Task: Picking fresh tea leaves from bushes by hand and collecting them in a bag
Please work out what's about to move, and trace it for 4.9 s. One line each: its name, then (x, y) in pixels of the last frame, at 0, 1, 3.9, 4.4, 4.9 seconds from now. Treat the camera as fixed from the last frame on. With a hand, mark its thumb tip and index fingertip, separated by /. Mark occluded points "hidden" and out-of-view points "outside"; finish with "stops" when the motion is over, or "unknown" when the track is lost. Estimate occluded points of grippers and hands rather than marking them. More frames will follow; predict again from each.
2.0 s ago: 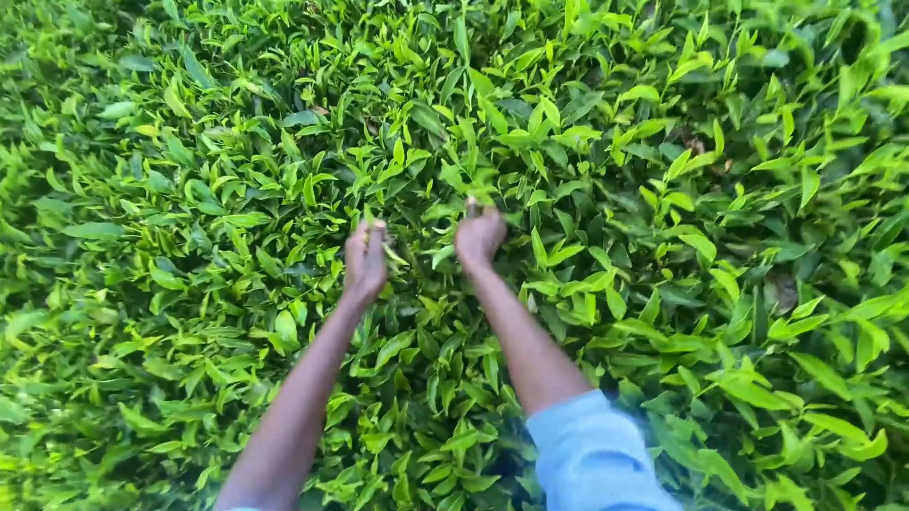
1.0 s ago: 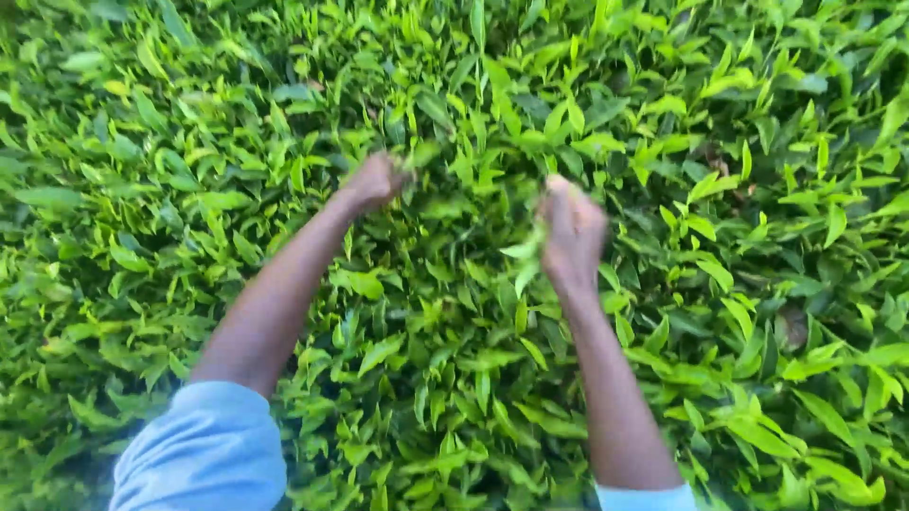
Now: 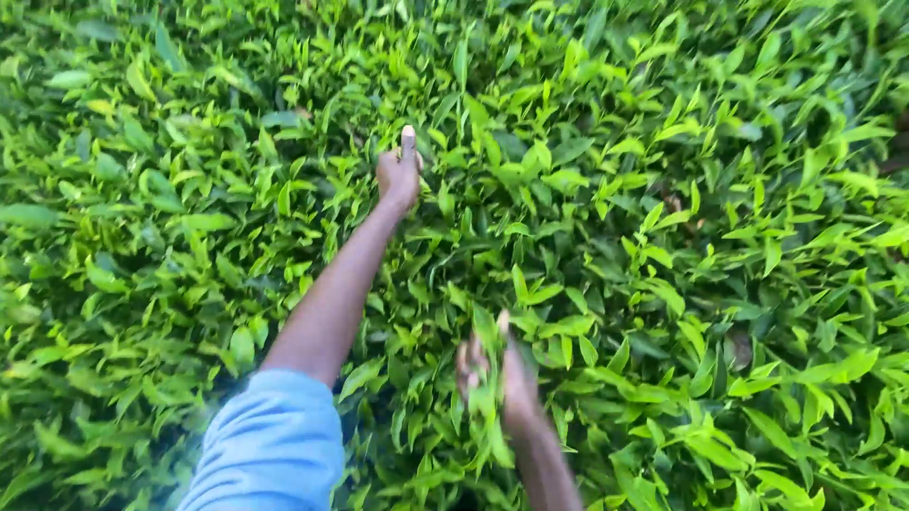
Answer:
bunch of plucked tea leaves: (413, 165) (444, 125) (639, 263) (656, 298) (707, 337)
bunch of plucked tea leaves: (487, 397) (471, 463) hidden hidden hidden
left hand: (407, 128)/(418, 168) (448, 124)/(451, 130) (664, 248)/(643, 246) (697, 249)/(663, 268) (730, 349)/(705, 324)
right hand: (508, 315)/(465, 349) (457, 450)/(446, 449) unknown

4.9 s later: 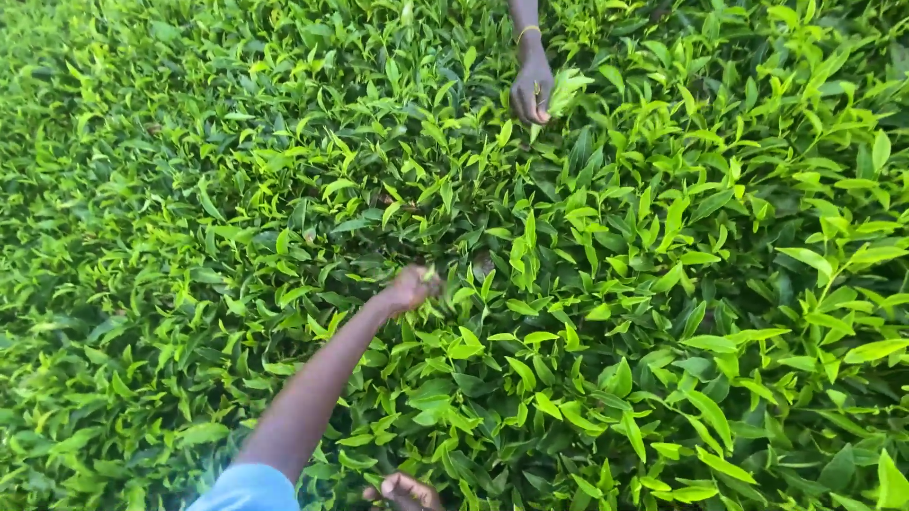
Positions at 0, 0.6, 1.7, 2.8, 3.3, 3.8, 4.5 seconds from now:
bunch of plucked tea leaves: (433, 291) (447, 301) (399, 413) (346, 503) (373, 393) (367, 422) (300, 363)
bunch of plucked tea leaves: hidden outside (556, 467) (443, 421) (465, 456) (486, 506) outside
left hand: (444, 290)/(434, 282) (457, 271)/(466, 281) (396, 368)/(410, 379) (332, 463)/(350, 461) (355, 370)/(361, 371) (334, 391)/(349, 389) (283, 348)/(296, 349)

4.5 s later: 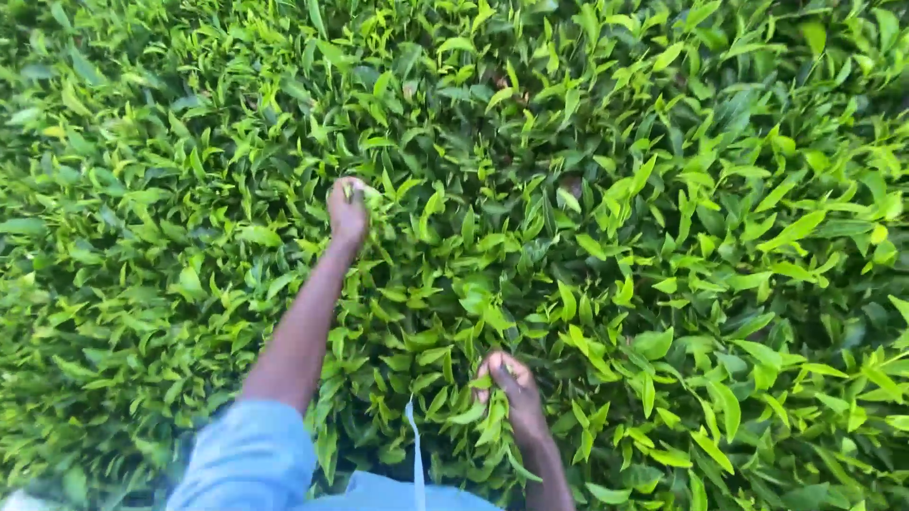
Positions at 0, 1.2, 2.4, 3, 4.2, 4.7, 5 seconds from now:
bunch of plucked tea leaves: (372, 207) (412, 238) (483, 350) (481, 350) (529, 332) (541, 349) (524, 348)
bunch of plucked tea leaves: (493, 414) (448, 469) outside outside outside outside outside
left hand: (363, 186)/(371, 193) (419, 220)/(408, 226) (511, 309)/(506, 315) (509, 326)/(488, 314) (552, 310)/(542, 311) (568, 319)/(557, 302) (544, 318)/(529, 338)
right hand: (498, 359)/(482, 378) (456, 408)/(440, 431) outside/(547, 508) (649, 501)/(613, 489) (628, 510)/(603, 491) (631, 506)/(605, 491) (632, 488)/(603, 471)

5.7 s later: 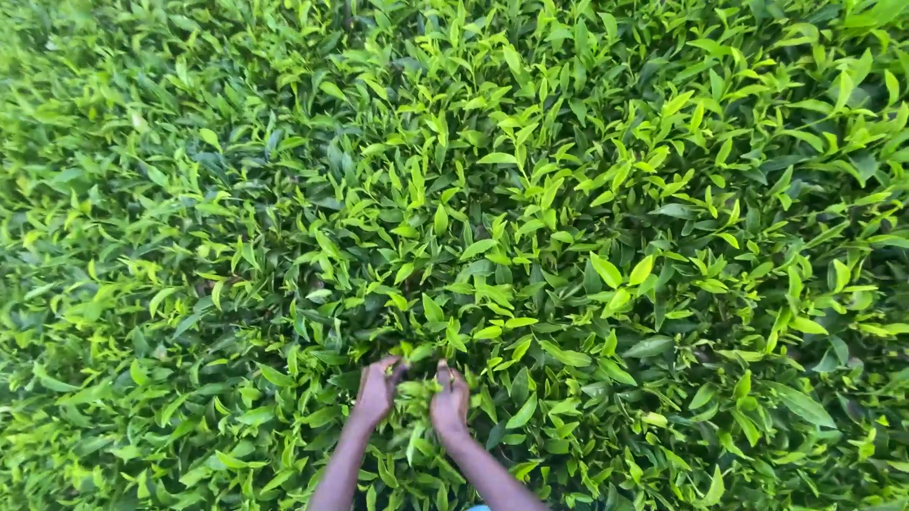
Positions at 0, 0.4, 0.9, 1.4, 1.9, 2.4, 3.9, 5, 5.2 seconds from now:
bunch of plucked tea leaves: (402, 386) (354, 431) (402, 370) (401, 379) (387, 392) (388, 315) (402, 327) (457, 313) (485, 255)
bunch of plucked tea leaves: (423, 407) (410, 390) (451, 364) (436, 359) (423, 374) (476, 390) (502, 350) (503, 350) (526, 361)
left hand: (406, 368)/(404, 365) (339, 376)/(346, 390) (405, 330)/(396, 345) (385, 342)/(396, 348) (397, 346)/(403, 344) (394, 279)/(401, 282) (397, 292)/(404, 304) (446, 287)/(454, 289) (495, 220)/(484, 224)
right hand: (446, 378)/(433, 389) (433, 358)/(436, 356) (476, 343)/(465, 337) (456, 334)/(450, 342) (431, 337)/(429, 328) (472, 357)/(457, 350) (531, 336)/(513, 341) (530, 353)/(532, 363) (533, 342)/(531, 347)

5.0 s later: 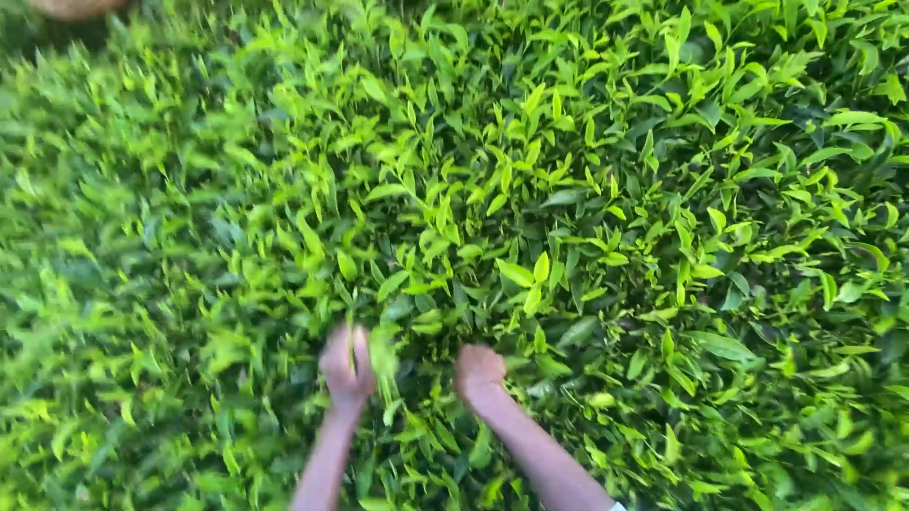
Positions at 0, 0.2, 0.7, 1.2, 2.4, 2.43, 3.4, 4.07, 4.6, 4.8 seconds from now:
bunch of plucked tea leaves: (381, 363) (394, 295) (418, 337) (471, 296) (454, 359) (454, 357) (431, 297) (400, 285) (389, 227) (399, 223)
bunch of plucked tea leaves: (446, 380) (464, 390) (518, 334) (538, 360) (558, 289) (563, 282) (500, 233) (473, 239) (454, 242) (433, 212)
left hand: (361, 342)/(373, 340) (392, 259)/(386, 263) (410, 294)/(418, 310) (468, 269)/(476, 274) (454, 321)/(464, 321) (454, 320)/(464, 322) (429, 249)/(440, 257) (390, 251)/(402, 248) (407, 188)/(415, 195) (402, 194)/(404, 193)
right hand: (473, 375)/(477, 385) (465, 368)/(465, 373) (537, 288)/(533, 298) (536, 318)/(519, 326) (594, 240)/(573, 255) (604, 238)/(577, 256) (520, 202)/(508, 205) (502, 202)/(486, 214) (470, 214)/(463, 212) (450, 193)/(445, 192)

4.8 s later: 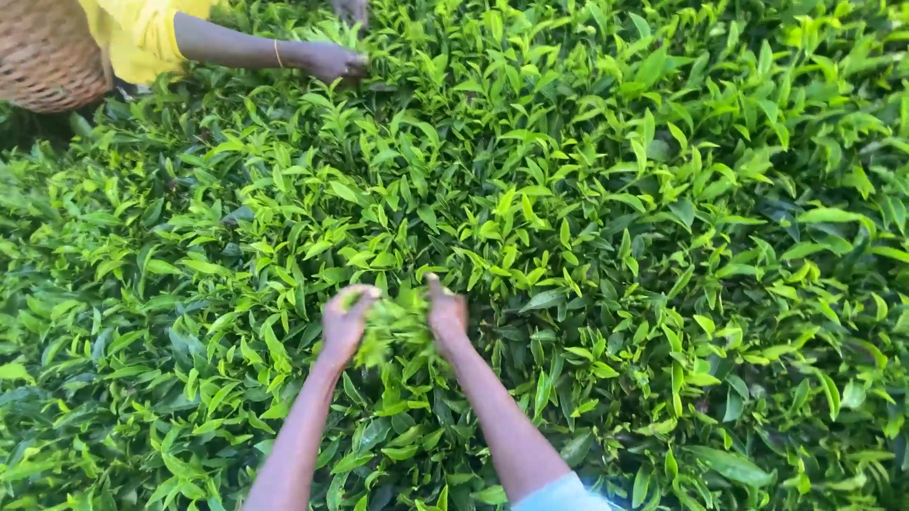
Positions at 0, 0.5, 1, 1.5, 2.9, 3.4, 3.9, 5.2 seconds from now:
bunch of plucked tea leaves: (376, 331) (369, 367) (408, 336) (453, 247) (450, 297) (481, 264) (453, 287) (528, 222)
bunch of plucked tea leaves: (413, 318) (463, 294) (494, 263) (489, 319) (492, 242) (554, 371) (549, 282) (644, 334)
left hand: (379, 299)/(381, 297) (365, 321)/(373, 319) (397, 300)/(410, 304) (461, 197)/(464, 217) (442, 238)/(450, 261) (492, 240)/(501, 220) (452, 235)/(458, 252) (567, 206)/(557, 213)
right hand: (431, 297)/(425, 296) (475, 285)/(452, 302) (518, 271)/(509, 276) (503, 278)/(514, 282) (476, 218)/(502, 205) (587, 300)/(561, 319) (557, 260)/(555, 253) (686, 288)/(657, 305)

